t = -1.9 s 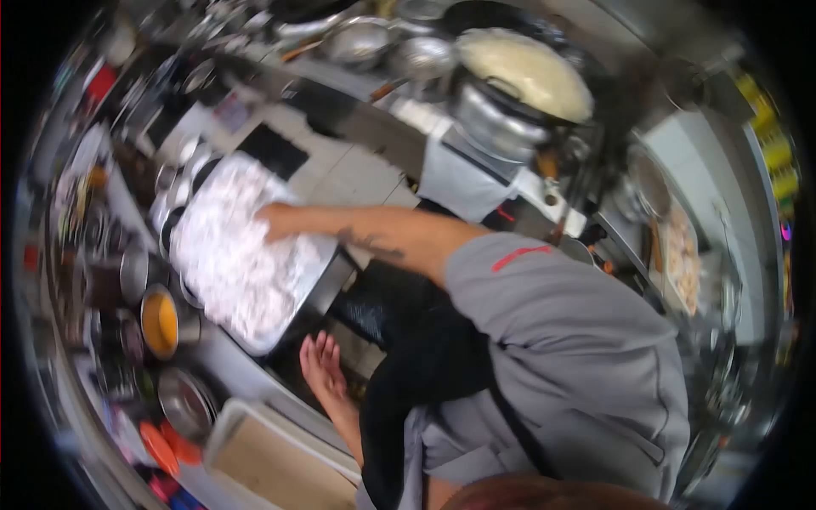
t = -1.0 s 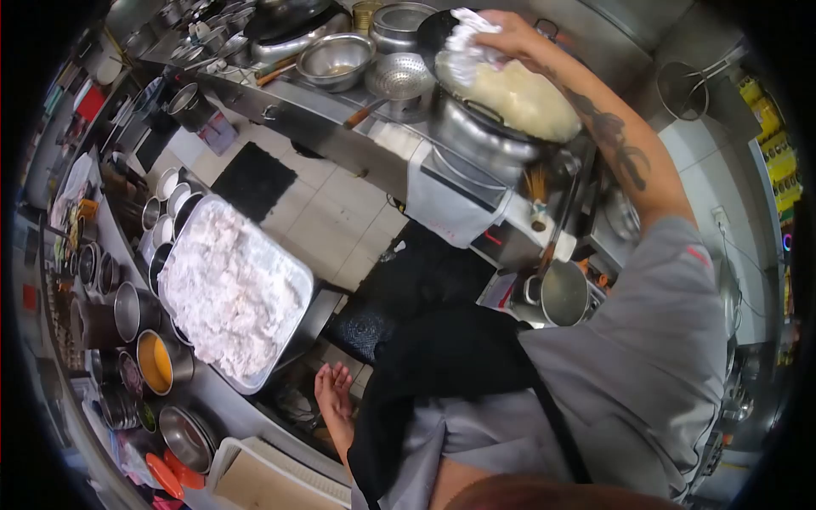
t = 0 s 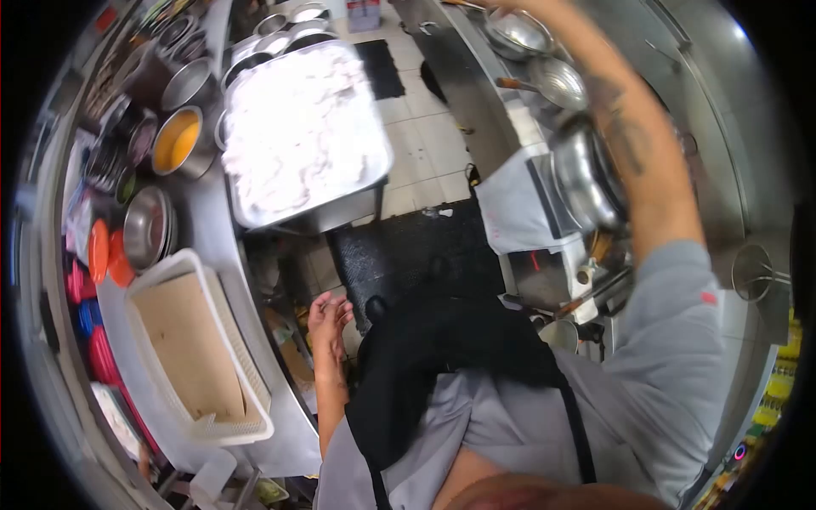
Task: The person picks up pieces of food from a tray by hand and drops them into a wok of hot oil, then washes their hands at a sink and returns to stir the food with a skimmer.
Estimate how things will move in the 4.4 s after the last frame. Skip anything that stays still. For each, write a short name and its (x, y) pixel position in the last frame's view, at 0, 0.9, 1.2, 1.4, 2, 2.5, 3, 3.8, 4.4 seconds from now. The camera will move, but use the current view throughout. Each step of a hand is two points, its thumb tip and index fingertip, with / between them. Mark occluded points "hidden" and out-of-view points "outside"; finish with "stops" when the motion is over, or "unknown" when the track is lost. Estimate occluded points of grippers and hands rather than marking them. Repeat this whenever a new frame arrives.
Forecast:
handful of flour-coated food pieces: hidden (297, 143) (297, 143) (308, 141) (314, 160) (349, 117) (679, 122) hidden hidden
left hand: (331, 305)/(325, 298) (306, 361)/(302, 355) (303, 359)/(301, 353) (301, 358)/(299, 352) (300, 359)/(296, 351) (301, 354)/(298, 345) (323, 318)/(318, 307) (328, 323)/(319, 312) (311, 369)/(302, 361)
right hand: (437, 20)/(427, 4) (311, 136)/(307, 107) (320, 154)/(322, 113) (324, 139)/(325, 108) (335, 162)/(331, 136) (342, 121)/(349, 94) (664, 118)/(669, 101) outside (267, 167)/(254, 149)

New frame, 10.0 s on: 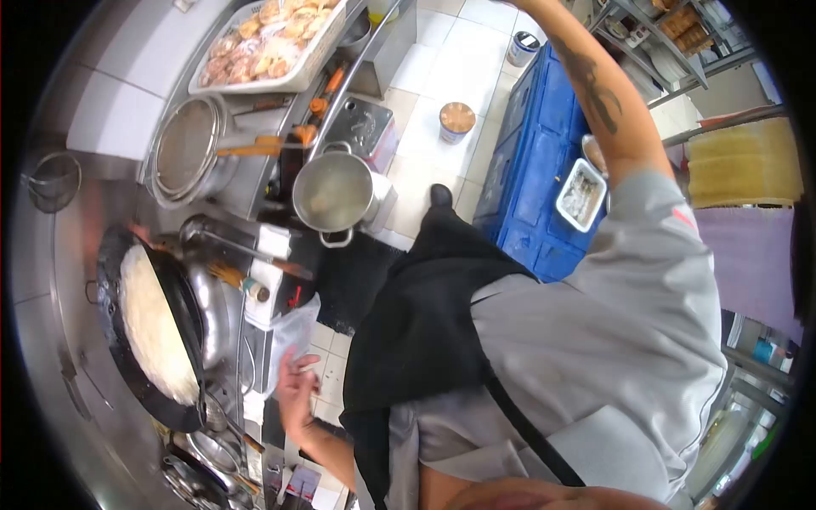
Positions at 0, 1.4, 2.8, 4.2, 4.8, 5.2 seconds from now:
left hand: (304, 367)/(279, 339) outside outside outside outside outside
right hand: outside (575, 27)/(581, 25) outside outside outside outside

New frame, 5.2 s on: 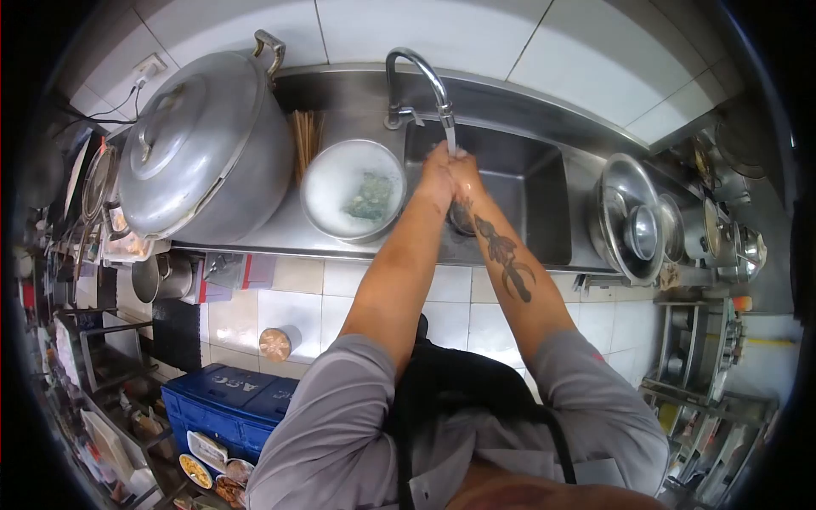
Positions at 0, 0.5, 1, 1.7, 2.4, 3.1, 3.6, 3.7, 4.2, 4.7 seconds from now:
chrome faucet handle: (411, 113) (411, 113) (411, 105) (411, 92) hidden hidden hidden hidden hidden hidden
left hand: (450, 145)/(454, 148) (449, 145)/(448, 147) (294, 243)/(292, 250) (367, 468)/(368, 471) (385, 467)/(390, 464) (308, 474)/(314, 475) (211, 475)/(218, 477) (179, 466)/(183, 468) (105, 360)/(113, 353) (94, 342)/(96, 342)
right hand: (444, 151)/(437, 152) (450, 142)/(437, 142) (423, 105)/(413, 106) (404, 74)/(399, 81) (236, 287)/(241, 291) (298, 280)/(303, 280) (151, 317)/(153, 314) (101, 349)/(100, 343) (114, 342)/(114, 340) (95, 343)/(94, 343)

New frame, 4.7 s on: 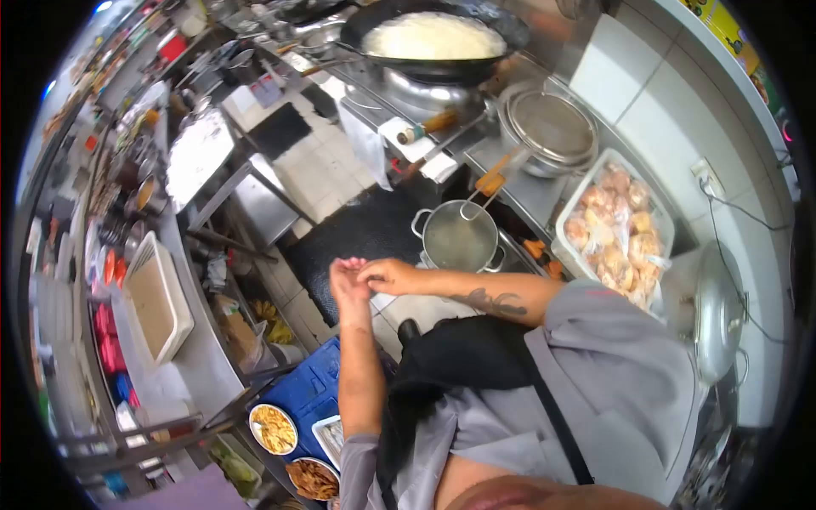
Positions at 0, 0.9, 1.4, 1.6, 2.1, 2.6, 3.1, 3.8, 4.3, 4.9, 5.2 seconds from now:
metal mesh skimmer: (551, 125) (551, 125) (551, 125) (551, 125) (566, 83) (501, 7) (509, 27) (479, 60) (465, 27) (496, 44) (468, 60)
left hand: (334, 256)/(343, 262) (494, 211)/(484, 217) (397, 202)/(400, 208) (375, 212)/(377, 217) (311, 223)/(314, 229) (269, 192)/(272, 197) (261, 200)/(263, 203) (247, 216)/(250, 220) (253, 206)/(256, 209) (254, 210)/(257, 213) (250, 217)/(252, 221)
right hand: (369, 282)/(361, 276) (515, 185)/(501, 195) (532, 197)/(521, 190) (526, 193)/(522, 193) (543, 166)/(545, 154) (443, 61)/(465, 52) (475, 29)/(472, 29) (462, 43)/(462, 45) (439, 20)/(436, 21) (457, 25)/(464, 25) (442, 43)/(445, 45)

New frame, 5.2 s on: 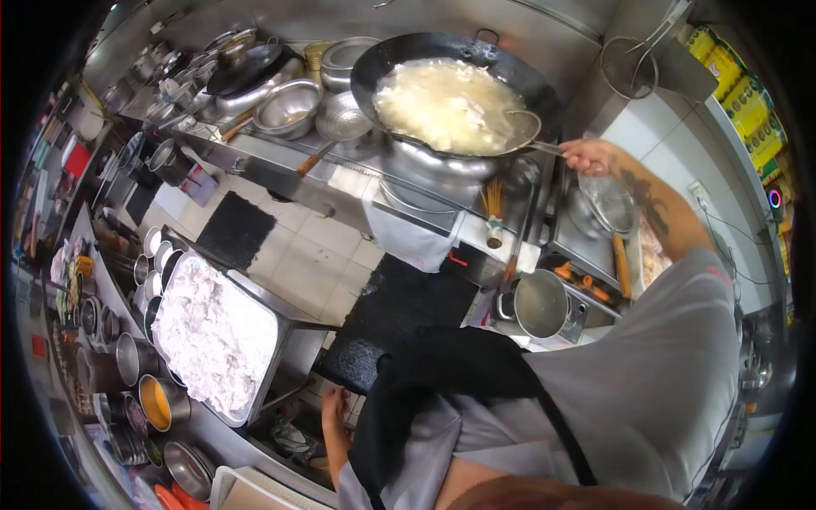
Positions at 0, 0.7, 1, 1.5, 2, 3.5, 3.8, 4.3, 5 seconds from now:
metal mesh skimmer: (515, 130) (492, 89) (513, 78) (517, 133) (443, 122) (504, 140) (450, 138) (463, 111) (494, 98)
left hand: (342, 386)/(344, 388) (346, 389)/(346, 385) (344, 380)/(347, 380) (339, 394)/(341, 393) (351, 410)/(353, 410) (345, 401)/(348, 404) (346, 412)/(348, 413) (352, 417)/(354, 419) (341, 398)/(344, 401)
right hand: (568, 154)/(560, 150) (551, 141)/(538, 133) (583, 141)/(571, 124) (574, 147)/(566, 144) (480, 113)/(488, 116) (559, 151)/(563, 154) (488, 133)/(494, 137) (520, 133)/(525, 139) (554, 153)/(544, 142)

